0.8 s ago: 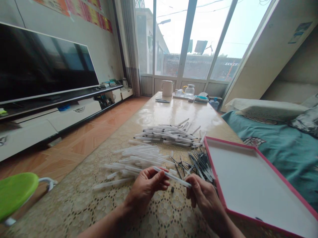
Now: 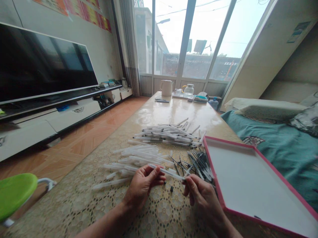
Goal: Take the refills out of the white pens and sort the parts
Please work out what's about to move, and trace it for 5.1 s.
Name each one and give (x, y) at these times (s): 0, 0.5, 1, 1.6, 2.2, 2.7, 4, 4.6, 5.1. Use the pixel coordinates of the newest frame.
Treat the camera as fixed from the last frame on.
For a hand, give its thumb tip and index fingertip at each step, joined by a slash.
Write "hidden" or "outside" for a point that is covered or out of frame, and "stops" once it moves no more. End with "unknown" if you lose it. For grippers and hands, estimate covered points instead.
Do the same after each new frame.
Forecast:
left hand: (161, 169)/(163, 170) (162, 169)/(163, 170) (162, 168)/(163, 170) (162, 168)/(163, 169) (161, 168)/(163, 169) (159, 166)/(160, 167) (138, 155)/(133, 149) (140, 155)/(135, 150) (152, 160)/(151, 155)
right hand: (186, 180)/(184, 188) (187, 181)/(187, 191) (186, 181)/(184, 185) (186, 181)/(184, 187) (186, 180)/(184, 187) (188, 177)/(189, 183) (171, 148)/(168, 149) (163, 142)/(161, 143) (178, 154)/(176, 154)

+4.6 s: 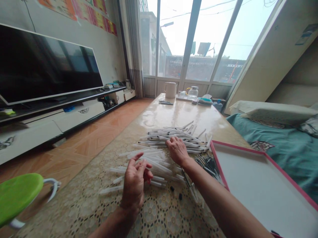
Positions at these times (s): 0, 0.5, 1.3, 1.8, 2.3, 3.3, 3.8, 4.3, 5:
white pen: hidden (174, 149) (179, 198) (204, 183) (192, 182) (175, 177) stops
left hand: (149, 160)/(143, 154) (162, 165)/(159, 159) (178, 187)/(175, 198) (162, 164)/(160, 174) (165, 168)/(162, 159) (169, 173)/(167, 175) stops
right hand: (170, 146)/(168, 147) (187, 159)/(185, 159) (184, 203)/(186, 224) (204, 191)/(205, 196) (195, 190)/(194, 196) (195, 189)/(193, 192) (197, 187)/(196, 197) (195, 187)/(193, 191) (196, 187)/(195, 196)

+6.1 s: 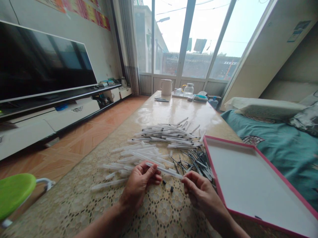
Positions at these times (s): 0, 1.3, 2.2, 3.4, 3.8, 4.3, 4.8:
pile of translucent pen barrels: (137, 160) (142, 164) (145, 156) (154, 145) (151, 145) (149, 142) (149, 142)
large bunch of white pens: (168, 133) (168, 133) (168, 131) (177, 121) (184, 129) (163, 198) (161, 195)
left hand: (158, 165)/(156, 169) (144, 181)/(153, 159) (146, 176)/(156, 155) (152, 160)/(161, 148) (143, 163)/(150, 148) (119, 236)/(122, 182) unknown
right hand: (184, 178)/(187, 185) (189, 160)/(186, 138) (171, 139)/(169, 131) (181, 125)/(181, 118) (189, 138)/(189, 127) (175, 190)/(168, 187) (153, 190)/(150, 170)

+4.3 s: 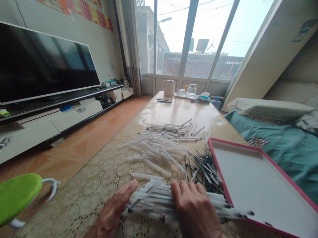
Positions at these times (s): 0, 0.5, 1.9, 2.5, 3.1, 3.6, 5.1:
large bunch of white pens: (171, 202) (169, 199) (155, 188) stops
bunch of white pens: (167, 130) (167, 130) (167, 130) (167, 130) (167, 130) (161, 129) (174, 168)
right hand: (183, 193)/(175, 191) (161, 193)/(157, 173) (167, 142)/(171, 134) (168, 139)/(165, 135) (167, 134)/(165, 133) (158, 142)/(155, 123) (161, 171)/(156, 166)

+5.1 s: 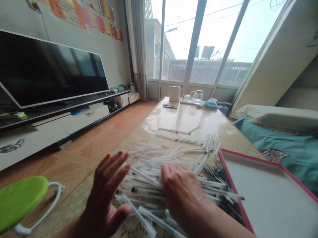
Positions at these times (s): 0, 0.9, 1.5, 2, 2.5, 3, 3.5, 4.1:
pile of translucent pen barrels: (161, 157) (161, 157) (154, 160) (156, 159) (166, 153) (170, 144) (177, 146) (177, 146)
bunch of white pens: (186, 186) (165, 180) stops
small bunch of white pens: (210, 143) (210, 143) (210, 143) (210, 143) (210, 143) (210, 143) (207, 138) (199, 131)
right hand: (170, 185)/(164, 179) (171, 171)/(166, 157) (166, 173)/(154, 157) (165, 178)/(153, 156) (168, 161)/(162, 153) (178, 142)/(179, 135) (200, 138)/(208, 138) (197, 133)/(199, 130)

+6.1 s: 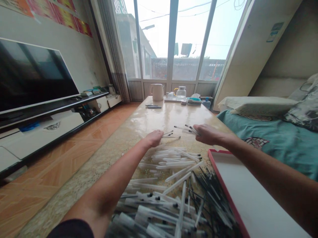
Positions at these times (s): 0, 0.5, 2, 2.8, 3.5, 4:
small bunch of white pens: (190, 130) (164, 175) (151, 217) stops
few white pens: (167, 136) (96, 182) (103, 209) outside stops
left hand: (164, 139)/(165, 135) (99, 194)/(107, 183) outside/(111, 207) outside outside unknown
right hand: (198, 137)/(196, 135) (172, 196)/(168, 198) (194, 159)/(192, 153) outside outside outside

